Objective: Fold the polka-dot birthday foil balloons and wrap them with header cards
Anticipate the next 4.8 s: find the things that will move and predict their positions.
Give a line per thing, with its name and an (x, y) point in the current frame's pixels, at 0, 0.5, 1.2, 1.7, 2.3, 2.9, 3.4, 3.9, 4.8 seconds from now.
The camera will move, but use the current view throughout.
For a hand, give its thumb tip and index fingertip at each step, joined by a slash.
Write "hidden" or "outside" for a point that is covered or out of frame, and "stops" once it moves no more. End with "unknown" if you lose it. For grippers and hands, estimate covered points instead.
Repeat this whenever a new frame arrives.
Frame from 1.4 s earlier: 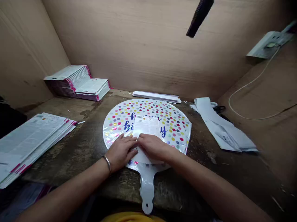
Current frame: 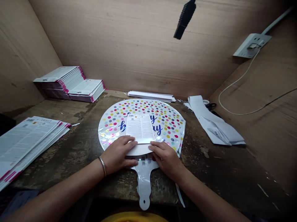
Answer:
white printed header card packet: (140, 134) (140, 131) (139, 133) (142, 138) (139, 139) (138, 138) (136, 139) (140, 142) (134, 141)
left hand: (137, 160)/(139, 143) (136, 150)/(137, 151) (137, 144)/(125, 122) (148, 157)/(147, 144) (143, 153)/(139, 141) (142, 152)/(138, 141) (141, 151)/(136, 139) (143, 156)/(141, 139) (136, 154)/(132, 141)
right hand: (154, 152)/(148, 148) (149, 149)/(146, 150) (147, 146)/(151, 141) (164, 144)/(161, 148) (155, 155)/(153, 145) (154, 157)/(152, 150) (156, 157)/(159, 146) (151, 166)/(146, 165) unknown

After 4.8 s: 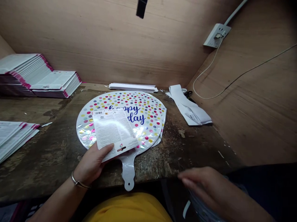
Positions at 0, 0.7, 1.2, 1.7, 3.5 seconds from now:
white printed header card packet: (114, 133) (87, 98) (47, 76) (52, 77) (52, 77)
left hand: (117, 144)/(113, 133) (77, 112)/(85, 101) (54, 85)/(51, 82) (95, 124)/(99, 119) (118, 125)/(115, 132)

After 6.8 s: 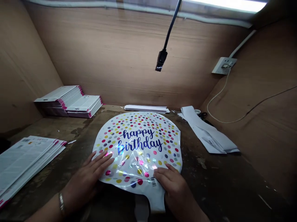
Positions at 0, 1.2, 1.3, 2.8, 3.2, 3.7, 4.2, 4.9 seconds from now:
polka-dot happy birthday foil balloon: (139, 147) (139, 137) (139, 137) (134, 136) (136, 138) (133, 137) (135, 136) (138, 140)
left hand: (103, 176)/(113, 164) (107, 135)/(103, 139) (106, 136)/(103, 140) (141, 167)/(143, 151) (140, 167)/(142, 151) (133, 168)/(137, 151) (134, 168)/(137, 151) (108, 153)/(104, 142)
right hand: (165, 180)/(152, 176) (166, 136)/(167, 141) (167, 136)/(169, 142) (152, 163)/(152, 148) (162, 158)/(159, 147) (174, 148)/(178, 153) (160, 161)/(159, 147) (165, 157)/(161, 148)

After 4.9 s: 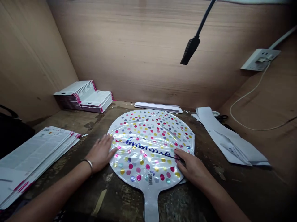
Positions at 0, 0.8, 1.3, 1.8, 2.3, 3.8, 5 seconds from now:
polka-dot happy birthday foil balloon: (149, 139) (158, 159) (147, 165) (151, 143) stops
left hand: (119, 150)/(116, 138) (147, 157)/(151, 154) (129, 169)/(136, 164) (130, 143)/(131, 145) (132, 146)/(132, 139) (130, 136)/(129, 135) (132, 144)/(135, 142)
right hand: (178, 161)/(174, 151) outside/(159, 169) (180, 175)/(167, 159) (176, 150)/(173, 154) (173, 148)/(173, 150) (174, 146)/(176, 149) (174, 146)/(175, 148)

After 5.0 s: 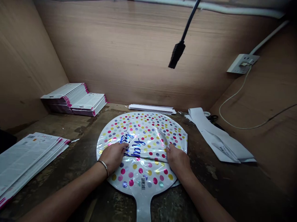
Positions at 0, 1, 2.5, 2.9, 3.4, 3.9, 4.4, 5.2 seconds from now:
polka-dot happy birthday foil balloon: (146, 144) (147, 143) (148, 146) (151, 133) (144, 164) (143, 153) (141, 153) (143, 154)
right hand: (167, 147)/(169, 150) (170, 152)/(170, 141) (150, 155)/(152, 142) (166, 130)/(163, 125) (164, 173)/(155, 167) (161, 160)/(161, 168) (157, 153)/(159, 158) (158, 154)/(159, 157)

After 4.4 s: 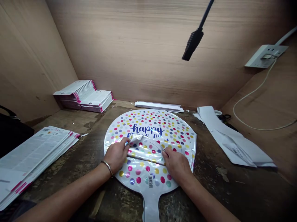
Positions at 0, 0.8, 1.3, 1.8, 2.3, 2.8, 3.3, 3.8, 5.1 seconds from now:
polka-dot happy birthday foil balloon: (147, 150) (150, 151) (155, 151) (157, 154) (151, 157) (144, 167) (146, 148) (149, 148) (158, 171)
left hand: (128, 146)/(129, 143) (138, 142)/(140, 133) (149, 150)/(151, 138) (149, 151)/(151, 139) (143, 157)/(149, 150) (136, 165)/(143, 165) (137, 150)/(136, 147) (143, 154)/(148, 152) (139, 173)/(156, 168)
right hand: (164, 151)/(166, 156) (165, 152)/(166, 155) (166, 167)/(164, 152) (157, 142)/(158, 137) (156, 144)/(154, 148) (158, 169)/(148, 163) (158, 154)/(158, 155) (152, 161)/(153, 150) (171, 152)/(173, 157)

